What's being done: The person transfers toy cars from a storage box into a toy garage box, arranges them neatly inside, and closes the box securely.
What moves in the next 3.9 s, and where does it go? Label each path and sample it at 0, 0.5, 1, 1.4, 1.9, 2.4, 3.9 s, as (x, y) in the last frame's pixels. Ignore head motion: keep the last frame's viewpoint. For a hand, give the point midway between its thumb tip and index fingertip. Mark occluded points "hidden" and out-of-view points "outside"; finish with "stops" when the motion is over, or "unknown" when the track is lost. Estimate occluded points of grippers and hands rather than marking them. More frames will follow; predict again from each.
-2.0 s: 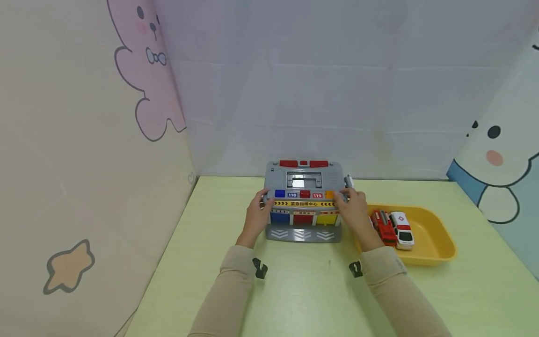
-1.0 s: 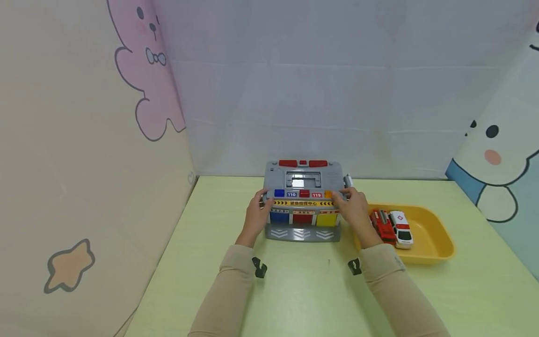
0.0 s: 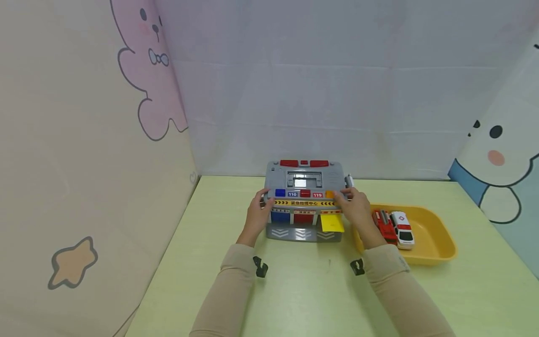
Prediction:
right hand: (337, 192) (338, 192) (344, 195) (353, 196) (366, 200) (376, 204) (400, 214)

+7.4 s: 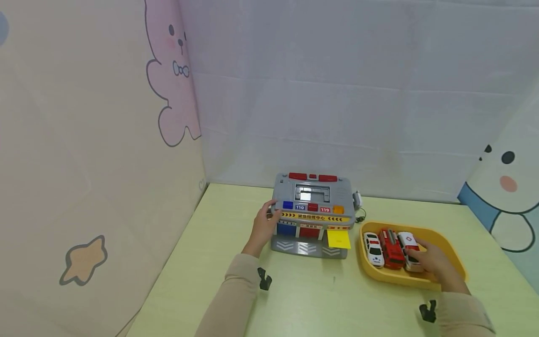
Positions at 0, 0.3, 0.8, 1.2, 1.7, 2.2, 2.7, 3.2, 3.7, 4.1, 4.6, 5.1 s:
white toy ambulance: hidden hidden hidden (411, 244) (414, 241) (413, 240) (408, 242) (403, 246) (397, 250) (392, 254) (381, 258) (374, 261)

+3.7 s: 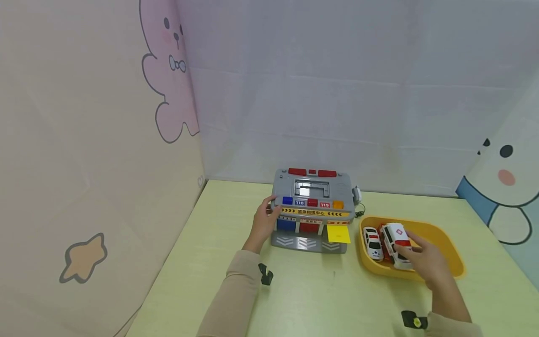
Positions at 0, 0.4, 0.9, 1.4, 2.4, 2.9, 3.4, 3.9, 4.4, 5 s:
white toy ambulance: (397, 245) (391, 249) (381, 252) (374, 256) (365, 262) (359, 264) (353, 267) (348, 265) (344, 260) (340, 255)
right hand: (400, 236) (393, 241) (383, 245) (376, 248) (366, 256) (360, 259) (354, 261) (349, 258) (344, 253) (341, 249)

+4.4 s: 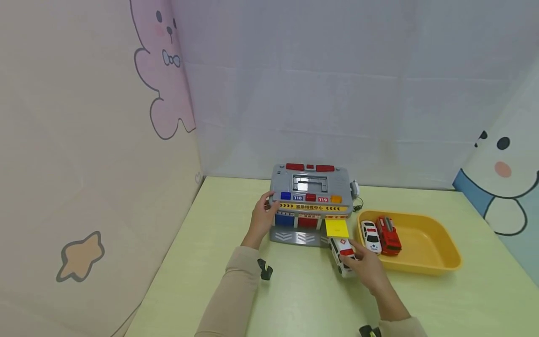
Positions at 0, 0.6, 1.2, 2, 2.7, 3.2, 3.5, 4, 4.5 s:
white toy ambulance: (343, 255) (339, 250) (337, 247) (335, 244) (335, 243) (334, 241) stops
right hand: (343, 248) (340, 244) (338, 240) (335, 237) (338, 238) (341, 244) stops

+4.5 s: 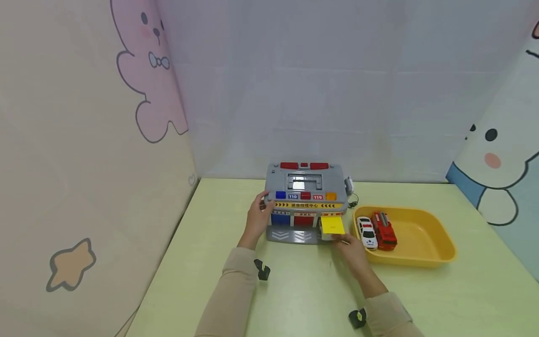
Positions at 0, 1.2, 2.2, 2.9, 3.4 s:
right hand: (333, 241) (332, 242) (338, 234) (346, 218) (340, 214)

